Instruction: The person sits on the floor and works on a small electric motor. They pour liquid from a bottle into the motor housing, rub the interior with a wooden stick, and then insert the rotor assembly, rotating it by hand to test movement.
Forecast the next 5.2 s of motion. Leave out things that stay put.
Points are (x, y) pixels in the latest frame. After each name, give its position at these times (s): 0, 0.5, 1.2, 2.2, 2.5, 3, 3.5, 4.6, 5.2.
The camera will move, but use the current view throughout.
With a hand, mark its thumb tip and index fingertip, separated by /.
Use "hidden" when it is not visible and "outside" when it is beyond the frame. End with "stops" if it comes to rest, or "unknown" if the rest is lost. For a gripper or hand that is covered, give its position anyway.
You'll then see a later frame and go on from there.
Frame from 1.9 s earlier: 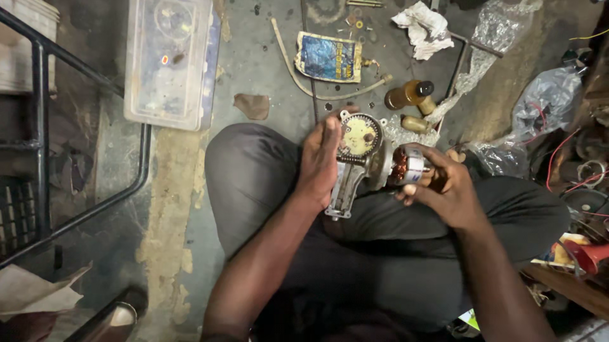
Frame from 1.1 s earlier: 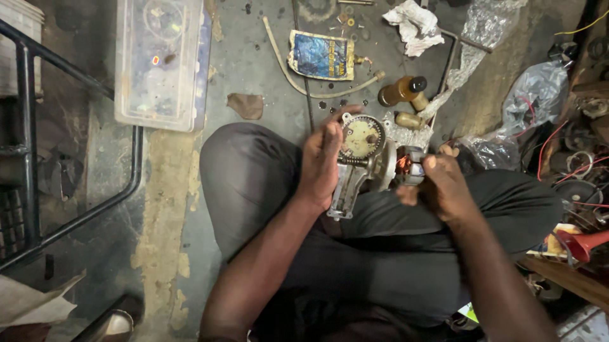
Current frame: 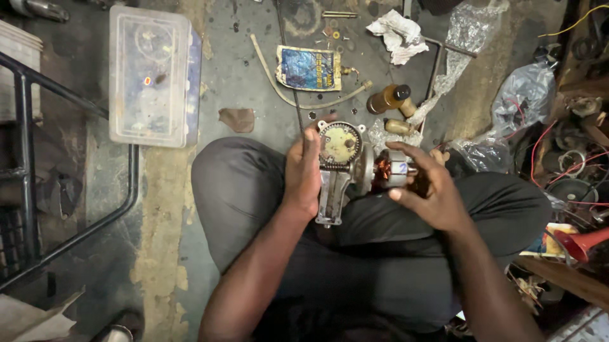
metal motor housing with cream gear: (340, 165) (341, 171) (337, 171) (365, 147) (356, 149) (363, 158) (353, 153) stops
rotor with copper windings: (393, 170) (392, 172) (389, 178) (417, 161) (409, 160) (405, 173) (399, 169) (404, 166) (401, 165)
left hand: (312, 131)/(335, 121) (340, 150)/(342, 125) (346, 148)/(340, 129) (335, 152)/(337, 142) (328, 143)/(354, 177) (344, 155)/(352, 190) (330, 151)/(346, 180) stops
right hand: (394, 191)/(393, 150) (395, 186)/(392, 165) (397, 186)/(396, 164) (409, 184)/(417, 140) (404, 180)/(415, 137) (367, 205)/(371, 137) (383, 199)/(408, 143) (437, 153)/(407, 148) (415, 178)/(408, 155)

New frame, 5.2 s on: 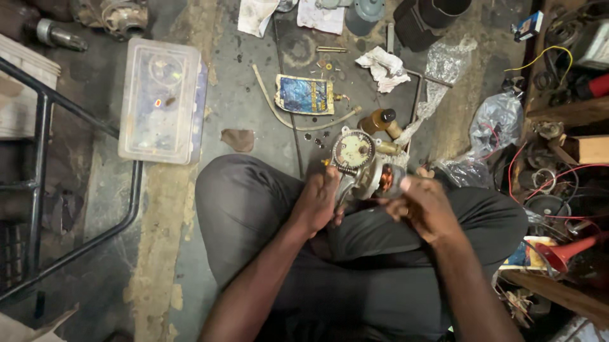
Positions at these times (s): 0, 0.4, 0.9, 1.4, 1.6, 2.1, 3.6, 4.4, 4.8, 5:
rotor with copper windings: (392, 181) (394, 181) (393, 181) (396, 181) (396, 182) (396, 181) (395, 184) (396, 187) (398, 187) (401, 191)
left hand: (331, 165)/(341, 194) (330, 166)/(343, 197) (327, 167)/(341, 193) (324, 165)/(342, 189) (321, 166)/(342, 189) (321, 165)/(343, 185) (321, 166)/(343, 196) (330, 172)/(345, 192) (337, 177)/(346, 203) (347, 185)/(346, 204)
right hand: (406, 191)/(398, 172) (408, 196)/(405, 162) (402, 195)/(402, 169) (407, 198)/(406, 160) (403, 201)/(399, 166) (406, 190)/(405, 166) (396, 201)/(405, 162) (406, 192)/(400, 173) (400, 201)/(398, 169) (395, 212)/(399, 170)

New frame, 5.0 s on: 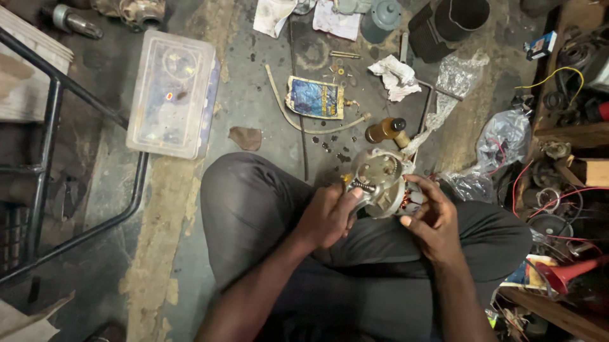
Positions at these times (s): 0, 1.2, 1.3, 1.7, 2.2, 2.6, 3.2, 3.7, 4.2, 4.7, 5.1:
metal motor housing with cream gear: (373, 185) (366, 181) (365, 181) (364, 178) (366, 179) (364, 179) (363, 179) (360, 175) stops
rotor with copper windings: (411, 199) (407, 202) (406, 201) (403, 199) (406, 198) (405, 197) (405, 196) (401, 193) stops
left hand: (359, 190)/(355, 209) (352, 182)/(355, 204) (353, 182)/(355, 207) (349, 183)/(357, 200) (352, 184)/(358, 200) (352, 183)/(358, 199) (352, 184)/(357, 202) (349, 181)/(356, 200) stops
right hand: (404, 221)/(410, 178) (408, 217)/(416, 184) (414, 207)/(407, 185) (411, 209)/(405, 184) (404, 210)/(412, 182) (409, 209)/(407, 184) (412, 212)/(411, 188) (419, 202)/(404, 192) (406, 203)/(401, 184) (400, 212)/(411, 182) (412, 202)/(408, 193)

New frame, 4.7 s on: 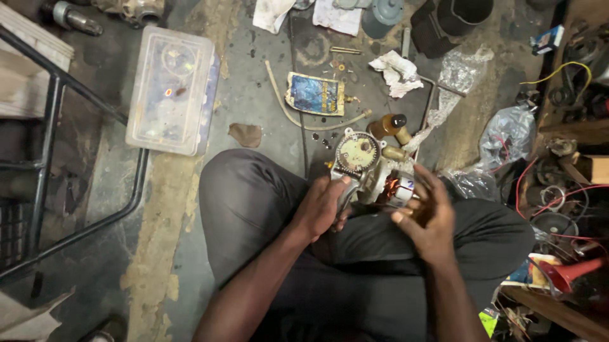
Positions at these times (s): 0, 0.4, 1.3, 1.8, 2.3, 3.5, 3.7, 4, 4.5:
right hand: (398, 210)/(410, 179) (410, 200)/(407, 190) (414, 196)/(403, 188) (409, 205)/(422, 173) (427, 205)/(424, 169) (414, 198)/(427, 166) (427, 179)/(416, 165) (421, 199)/(409, 183) (415, 200)/(412, 179)

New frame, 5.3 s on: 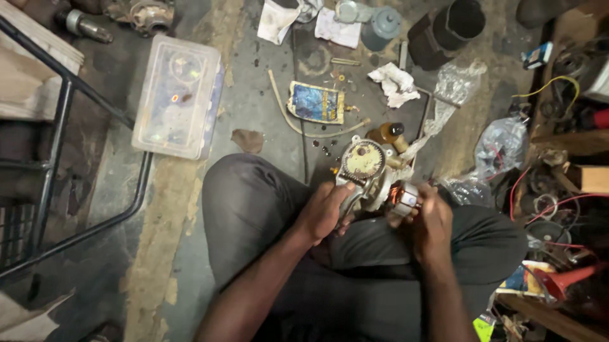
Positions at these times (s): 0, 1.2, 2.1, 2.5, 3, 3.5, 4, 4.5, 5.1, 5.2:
metal motor housing with cream gear: (362, 179) (362, 179) (386, 192) (377, 186) (377, 179) (377, 181) (378, 179) (378, 179) (381, 182) (383, 182)
rotor with copper windings: (402, 198) (404, 197) (436, 219) (423, 212) (419, 204) stops
left hand: (349, 184)/(355, 204) (354, 183)/(358, 209) (371, 199)/(375, 227) (366, 190)/(370, 216) (364, 184)/(368, 204) (364, 186)/(367, 206) (364, 185)/(368, 204) (366, 185)/(367, 207) (356, 174)/(366, 207) (357, 174)/(365, 206)
right hand: (416, 210)/(410, 190) (406, 211)/(413, 188) (453, 237)/(449, 204) (435, 228)/(426, 204) (425, 218)/(418, 187) (423, 208)/(437, 185) (407, 221)/(434, 185) (426, 211)/(425, 190) stops

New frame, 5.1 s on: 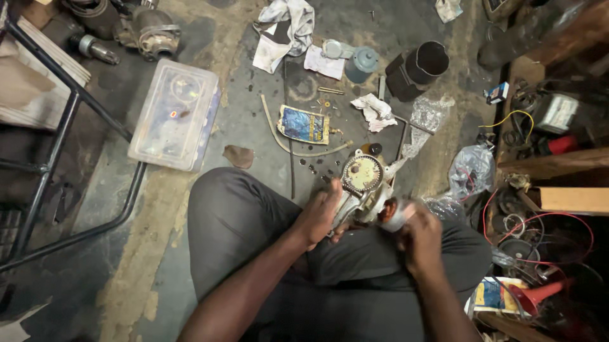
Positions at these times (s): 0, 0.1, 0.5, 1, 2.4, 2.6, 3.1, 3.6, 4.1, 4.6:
left hand: (338, 182)/(346, 215) (338, 183)/(346, 215) (333, 180)/(344, 212) (329, 178)/(348, 209) (332, 181)/(345, 215) (329, 181)/(343, 214) (333, 182)/(345, 217) (330, 181)/(342, 218) (329, 181)/(343, 219) (325, 181)/(343, 218)

